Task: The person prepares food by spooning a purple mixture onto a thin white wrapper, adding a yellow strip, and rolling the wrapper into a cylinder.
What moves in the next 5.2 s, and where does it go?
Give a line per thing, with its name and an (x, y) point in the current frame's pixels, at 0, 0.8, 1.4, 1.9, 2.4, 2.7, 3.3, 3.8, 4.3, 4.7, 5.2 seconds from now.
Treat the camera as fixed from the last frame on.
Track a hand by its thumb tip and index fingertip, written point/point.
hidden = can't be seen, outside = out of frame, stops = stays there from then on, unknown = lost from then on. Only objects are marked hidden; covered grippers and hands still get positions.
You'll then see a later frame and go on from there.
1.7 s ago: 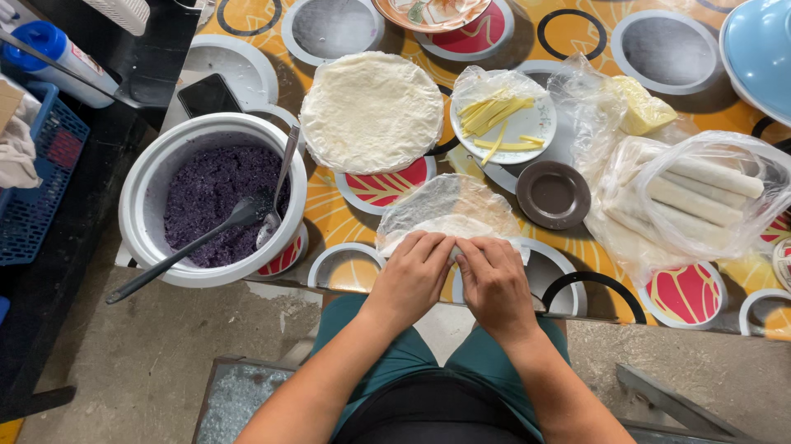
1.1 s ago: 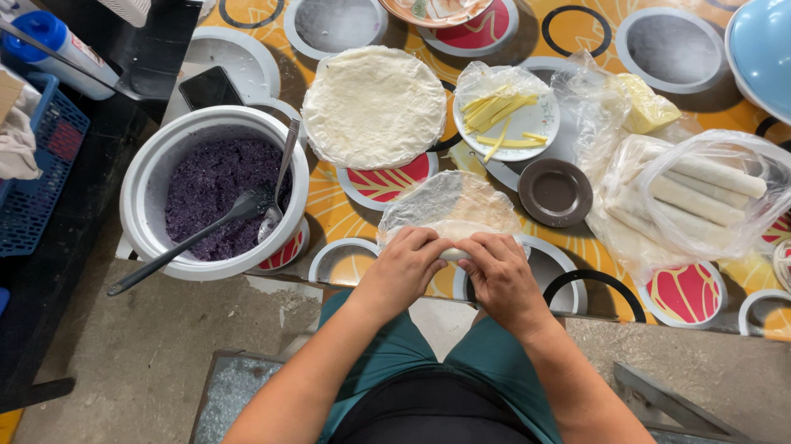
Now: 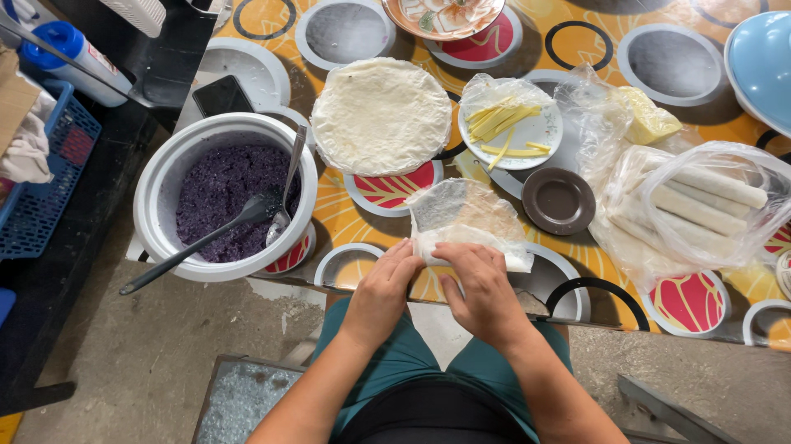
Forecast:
left hand: (410, 273)/(419, 257) (485, 284)/(498, 248) (490, 286)/(494, 248) (487, 291)/(488, 239) (466, 290)/(473, 241) (432, 270)/(442, 239) (418, 256)/(444, 229) (413, 276)/(441, 238) (421, 260)/(440, 237) (423, 249)/(440, 236) (438, 254)/(445, 232)
right hand: (444, 279)/(435, 251) (512, 283)/(504, 258) (506, 260)/(511, 256) (498, 273)/(498, 259) (493, 272)/(492, 264) (495, 276)/(491, 250) (498, 253)/(488, 243) (493, 271)/(488, 252) (500, 252)/(488, 246) (497, 242)/(485, 234) (489, 260)/(493, 232)

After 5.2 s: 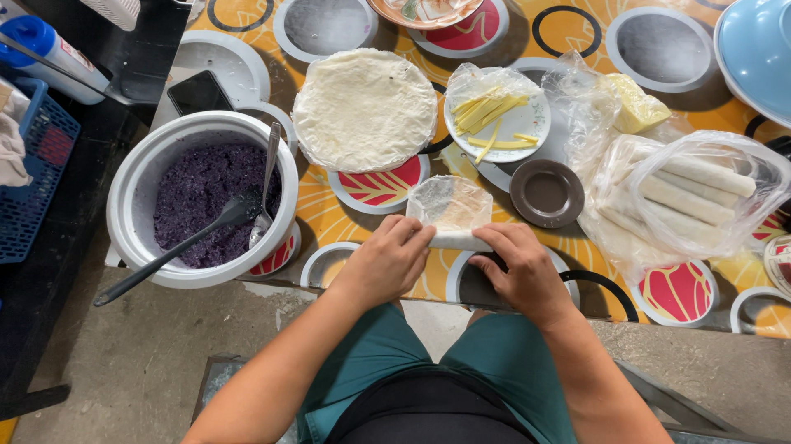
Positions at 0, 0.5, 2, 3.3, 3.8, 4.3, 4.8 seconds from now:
white wrapper roll with filling: (451, 224) (452, 262) (456, 256) (450, 255) (427, 251) (418, 251) (442, 257)
left hand: (423, 255)/(430, 232) (418, 295)/(428, 269) (460, 292)/(463, 253) (459, 290)/(461, 253) (454, 289)/(455, 256) (453, 288)/(445, 263) (432, 286)/(449, 255)
right hand: (475, 259)/(478, 231) (485, 297)/(479, 274) (518, 224)/(538, 189) (485, 247)/(495, 196) (445, 254)/(430, 208) (424, 262)/(406, 215) (483, 272)/(483, 247)

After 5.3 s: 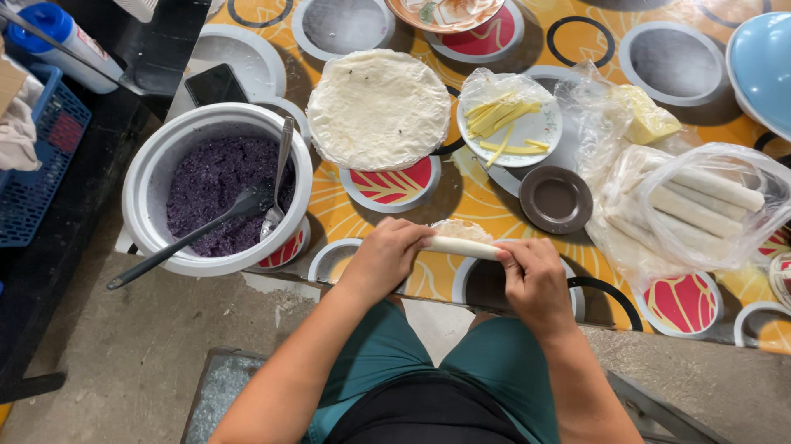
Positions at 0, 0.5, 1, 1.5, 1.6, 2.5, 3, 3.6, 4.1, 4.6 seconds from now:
white wrapper roll with filling: (463, 245) (466, 239) (468, 254) (475, 242) (481, 244) (479, 292) (479, 280) (480, 274) (495, 268) (491, 255)
left hand: (428, 243)/(431, 234) (433, 250)/(449, 231) (433, 264)/(445, 244) (447, 246)/(471, 237) (453, 256)/(473, 239) (450, 279)/(461, 270) (449, 290)/(470, 271) (457, 276)/(475, 259) (471, 280)/(482, 256) (480, 263)/(493, 234)
right hand: (500, 250)/(497, 242) (490, 257)/(491, 240) (494, 265)/(490, 250) (495, 242)/(494, 237) (503, 243)/(495, 232) (506, 280)/(506, 264) (489, 288)/(489, 277) (491, 284)/(490, 271) (516, 260)/(513, 244) (508, 273)/(505, 251)

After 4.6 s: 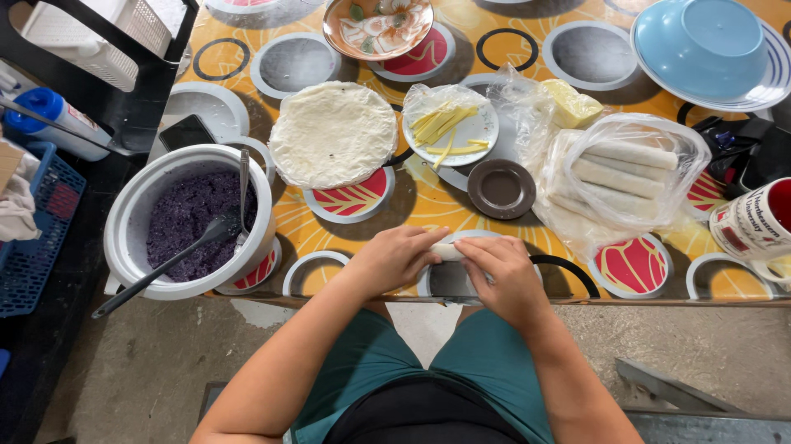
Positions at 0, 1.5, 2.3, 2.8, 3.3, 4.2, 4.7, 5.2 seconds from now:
white wrapper roll with filling: (446, 250) (609, 159) (583, 155) hidden hidden hidden hidden hidden
thin round translucent wrapper: (332, 134) (332, 134) (332, 134) (332, 134) (323, 138) (407, 246) (419, 253) (423, 255)
left hand: (438, 259)/(446, 231) (574, 172)/(591, 130) (561, 164)/(559, 133) (591, 179)/(570, 123) (365, 164)/(357, 161) (365, 294)/(363, 273) (374, 292)/(358, 296) (358, 255)/(347, 249)
right hand: (463, 264)/(456, 244) (630, 164)/(632, 152) (573, 155)/(586, 143) (591, 167)/(591, 151) (538, 256)/(540, 245) (446, 293)/(437, 281) (471, 284)/(461, 269) (461, 282)/(464, 266)

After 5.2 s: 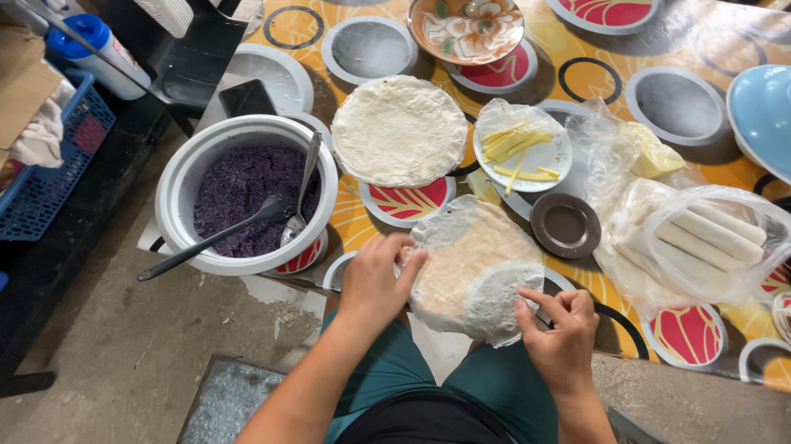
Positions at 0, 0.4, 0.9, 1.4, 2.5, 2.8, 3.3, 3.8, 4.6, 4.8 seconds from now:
thin white wrapper sheet: hidden (396, 126) (396, 126) (399, 126) (380, 113) (397, 107) (496, 68) (409, 209) (492, 253) (474, 295)
left hand: (423, 259)/(410, 249) (423, 170)/(419, 166) (424, 161)/(420, 163) (384, 135)/(385, 122) (364, 137)/(320, 105) (368, 140)/(341, 105) (413, 170)/(424, 165) (392, 203)/(413, 182) (425, 241)/(430, 178) (477, 256)/(507, 209)
right hand: (517, 307)/(523, 292) (517, 299)/(521, 288) (516, 299)/(518, 288) (508, 255)/(508, 246) (418, 92)/(427, 89) (448, 65)/(443, 40) (527, 15)/outside (430, 125)/(413, 121) (556, 221)/(548, 214) (537, 229)/(526, 217)

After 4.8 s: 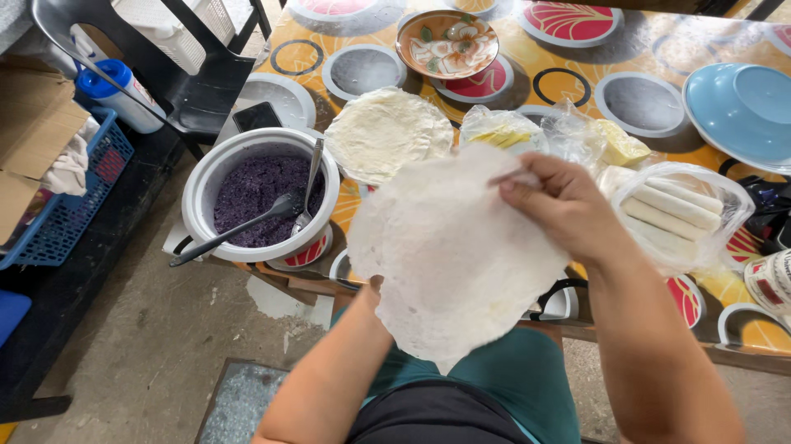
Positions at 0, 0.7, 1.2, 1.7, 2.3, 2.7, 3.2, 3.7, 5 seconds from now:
thin white wrapper sheet: (455, 253) (507, 340) (455, 358) (472, 379) (552, 272) (522, 271) (480, 293) (474, 290) (470, 270)
left hand: (449, 206)/(474, 170) (495, 347)/(508, 343) (476, 364)/(482, 365) (474, 370)/(457, 380) (411, 129)/(412, 134) (496, 265)/(489, 242) (462, 281)/(478, 273) (447, 282)/(472, 276) (416, 251)/(434, 231)
right hand: (506, 192)/(496, 184) (546, 284)/(521, 283) (485, 361)/(461, 296) (497, 379)/(493, 365) (582, 239)/(538, 243) (544, 267)/(521, 222) (503, 295)/(496, 246) (483, 294)/(485, 275) (508, 260)/(511, 253)

